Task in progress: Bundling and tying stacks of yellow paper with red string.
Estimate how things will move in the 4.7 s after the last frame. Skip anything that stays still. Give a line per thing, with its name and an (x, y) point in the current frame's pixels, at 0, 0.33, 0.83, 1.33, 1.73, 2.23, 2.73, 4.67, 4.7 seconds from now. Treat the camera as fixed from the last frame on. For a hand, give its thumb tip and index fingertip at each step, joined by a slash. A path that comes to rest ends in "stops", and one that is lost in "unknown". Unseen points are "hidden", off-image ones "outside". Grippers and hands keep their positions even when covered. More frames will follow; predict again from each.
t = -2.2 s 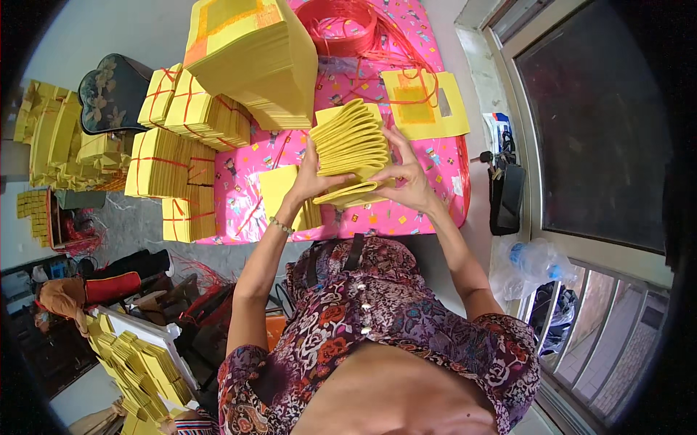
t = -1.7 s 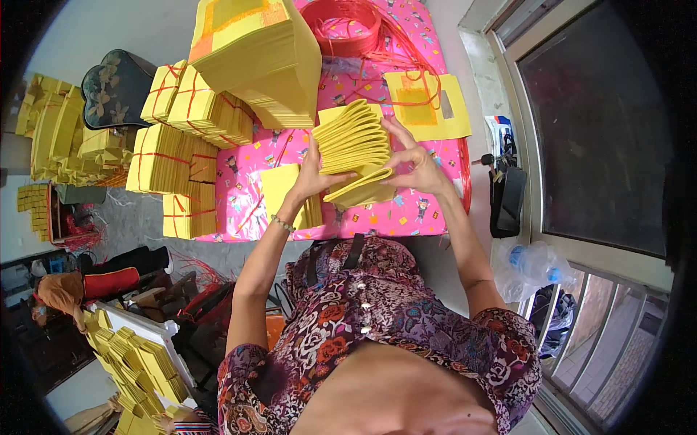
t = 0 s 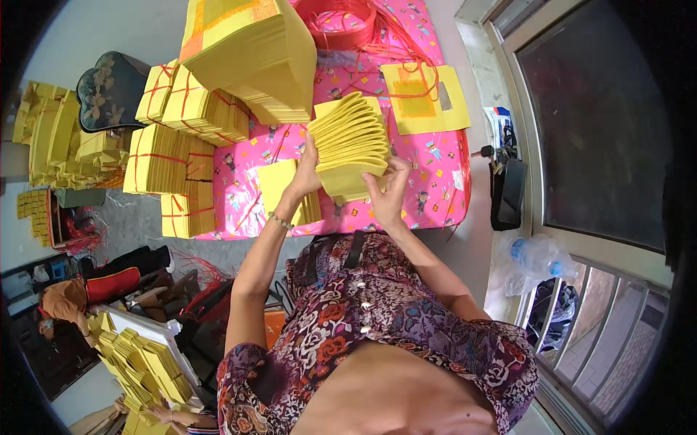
thick stack of folded yellow paper: (348, 137) (349, 131) (349, 130) (346, 130) (344, 130) (345, 131) (346, 131) (220, 243) (220, 251)
thin stack of folded yellow paper: (351, 179) (355, 179) (355, 184) (349, 189) (337, 203) (339, 194) (361, 184) (288, 154) (275, 158)
left hand: (345, 169)/(317, 126) (345, 173)/(318, 122) (331, 171)/(316, 121) (332, 166)/(316, 123) (332, 162)/(316, 124) (338, 167)/(321, 125) (338, 167)/(322, 126) (205, 266)/(209, 241) (206, 273)/(208, 247)
right hand: (366, 175)/(385, 161) (367, 178)/(381, 170) (367, 190)/(378, 180) (364, 196)/(375, 187) (360, 210)/(363, 198) (363, 204)/(366, 191) (376, 188)/(386, 172) (298, 131)/(295, 124) (280, 136)/(280, 129)

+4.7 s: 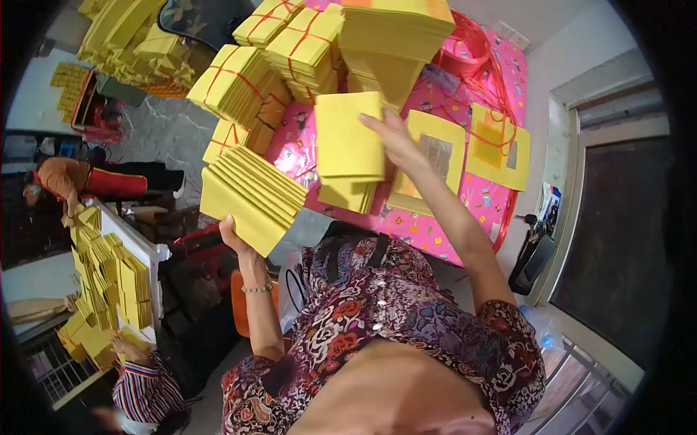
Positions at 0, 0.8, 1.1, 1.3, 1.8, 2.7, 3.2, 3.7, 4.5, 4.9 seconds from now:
thick stack of folded yellow paper: (253, 199) (293, 181) (327, 155) (337, 152) (346, 177) (356, 175) (362, 172) (367, 173) (356, 167) (360, 170)
thin stack of folded yellow paper: (350, 136) (305, 146) stops
left hand: (230, 214)/(242, 190) (278, 198)/(286, 179) (319, 175)/(326, 163) (322, 186)/(335, 174) (310, 148)/(317, 143) (344, 157)/(349, 160) (350, 158)/(356, 162) (361, 164)/(365, 166) (331, 140)/(352, 147) unknown
right hand: (362, 118)/(361, 112) (330, 116)/(326, 116) (349, 142)/(359, 118) (353, 137)/(350, 117) (349, 156)/(343, 143) (367, 129)/(379, 111) (386, 172)/(396, 174) (394, 170)/(375, 168) (383, 169)/(376, 166) (390, 171)/(373, 167)

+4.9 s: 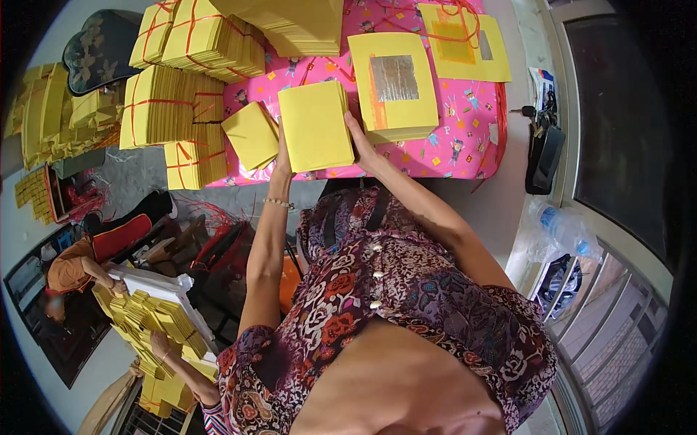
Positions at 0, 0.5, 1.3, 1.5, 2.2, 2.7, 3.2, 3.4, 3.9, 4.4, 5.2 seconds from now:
length of red string: hidden hidden hidden hidden (493, 108) (488, 125) (448, 146) (400, 160) (315, 88) (296, 98) (314, 131)
right hand: (346, 113)/(331, 115) (355, 171)/(355, 170) (323, 178)/(315, 170) (331, 189)/(327, 184) (491, 116)/(493, 116) (486, 133)/(487, 138) (461, 163)/(460, 161) (411, 221)/(416, 219) (422, 106)/(423, 102) (340, 88)/(326, 88) (355, 126)/(355, 128)

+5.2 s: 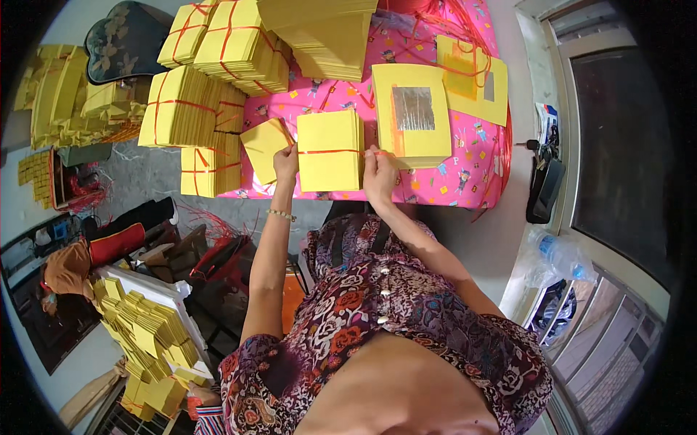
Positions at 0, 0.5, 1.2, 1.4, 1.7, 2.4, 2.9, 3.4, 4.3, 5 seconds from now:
thick stack of folded yellow paper: (330, 151) (330, 151) (337, 152) (337, 152) (334, 154) (318, 176) (357, 151) (401, 74) (390, 107) (396, 109)
length of red string: (330, 151) (333, 157) (324, 162) (324, 161) (323, 162) (304, 198) (438, 109) (479, 40) (445, 78) (417, 86)
left hand: (296, 143)/(301, 149) (309, 147)/(316, 150) (301, 139)/(311, 140) (299, 138)/(310, 138) (297, 141)/(309, 140) (274, 178)/(288, 172) (286, 83)/(307, 70) (331, 17)/(356, 19) (350, 103)/(359, 103) (404, 80)/(408, 72)
right hand: (371, 150)/(370, 152) (375, 156)/(368, 161) (367, 164)/(360, 163) (367, 160)/(361, 160) (364, 154)/(357, 158) (358, 157)/(346, 151) (414, 102)/(392, 94) (455, 35)/(433, 32) (423, 78)/(414, 76) (398, 73)/(399, 68)

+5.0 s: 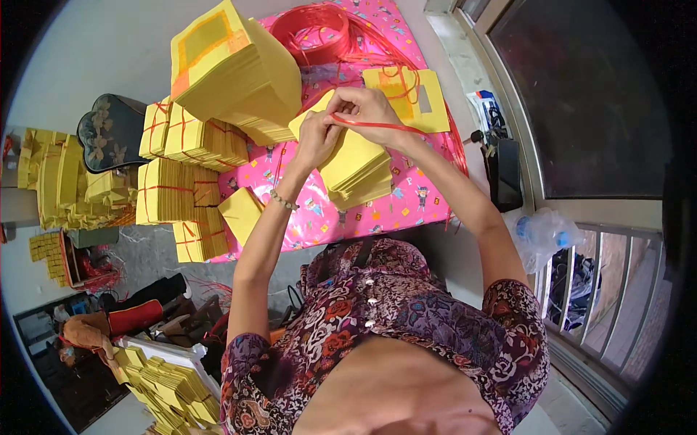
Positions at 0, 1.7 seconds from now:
left hand: (344, 123)/(345, 115) (329, 127)/(335, 125)
right hand: (333, 118)/(333, 114) (373, 108)/(374, 113)

